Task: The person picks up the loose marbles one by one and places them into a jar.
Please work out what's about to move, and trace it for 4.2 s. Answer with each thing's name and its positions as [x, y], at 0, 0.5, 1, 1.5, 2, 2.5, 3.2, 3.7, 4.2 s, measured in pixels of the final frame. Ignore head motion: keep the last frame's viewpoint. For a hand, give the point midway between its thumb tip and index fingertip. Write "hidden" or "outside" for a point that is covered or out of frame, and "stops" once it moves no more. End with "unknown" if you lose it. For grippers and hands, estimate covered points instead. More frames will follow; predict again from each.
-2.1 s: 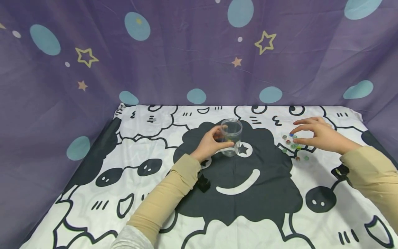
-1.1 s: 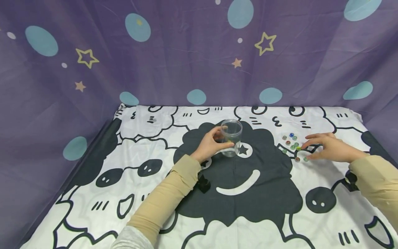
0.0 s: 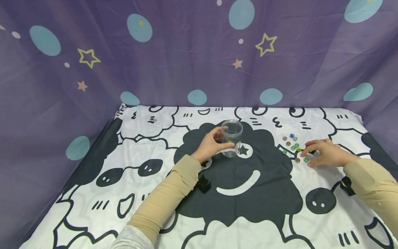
green glass marble: [307, 160] [307, 160] [307, 160] [307, 160] [307, 160] [306, 158] [302, 152] [294, 151] [287, 149]
right hand: [301, 162] [301, 163] [301, 162] [301, 162] [302, 163] [301, 160] [296, 154] [289, 153] [282, 151]

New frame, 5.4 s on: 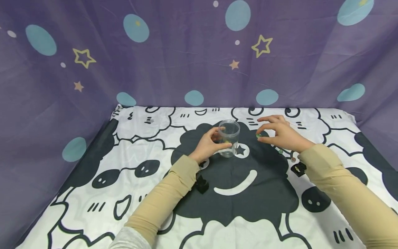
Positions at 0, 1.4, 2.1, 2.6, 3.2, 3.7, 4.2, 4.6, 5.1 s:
right hand: [253, 138] [235, 127] [257, 131] [266, 134] [274, 137] [284, 141] [288, 154] [289, 159] [288, 161]

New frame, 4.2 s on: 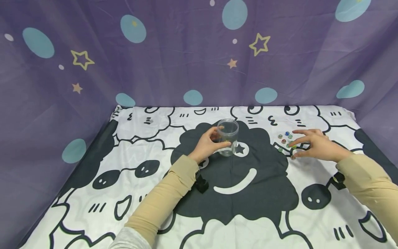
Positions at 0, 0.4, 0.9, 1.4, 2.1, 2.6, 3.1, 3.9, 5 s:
brown glass marble: [293, 158] [293, 158] [293, 158] [293, 158] [293, 157] [291, 156] [286, 154] [278, 150] [263, 141]
right hand: [287, 152] [288, 158] [287, 159] [287, 160] [287, 159] [284, 158] [281, 155] [273, 151] [258, 142]

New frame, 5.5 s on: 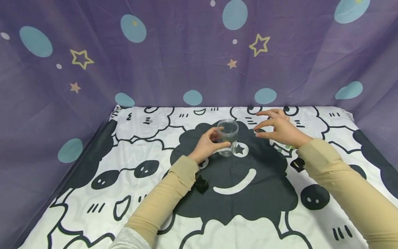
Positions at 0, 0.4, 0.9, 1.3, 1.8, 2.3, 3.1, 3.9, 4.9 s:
brown glass marble: [256, 131] [244, 126] [236, 120] hidden hidden hidden hidden hidden hidden
right hand: [251, 134] [240, 127] [232, 123] [233, 119] [247, 122] [260, 126] [277, 131] [287, 143] [289, 148]

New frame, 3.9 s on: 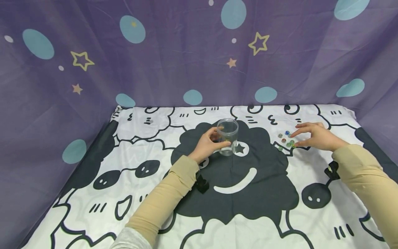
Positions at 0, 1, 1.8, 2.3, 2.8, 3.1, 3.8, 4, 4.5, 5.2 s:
yellow-green glass marble: [294, 146] [294, 146] [296, 147] [296, 147] [296, 145] [295, 144] [290, 141] [288, 140] [278, 137] [263, 132]
right hand: [288, 142] [290, 147] [291, 148] [292, 148] [292, 147] [291, 145] [284, 142] [282, 141] [272, 138] [259, 134]

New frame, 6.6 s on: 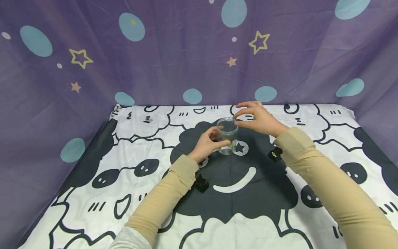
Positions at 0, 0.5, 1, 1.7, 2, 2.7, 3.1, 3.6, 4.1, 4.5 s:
right hand: [231, 122] [242, 123] [253, 125] [267, 126] [274, 127] [284, 134] [287, 138] [288, 142] stops

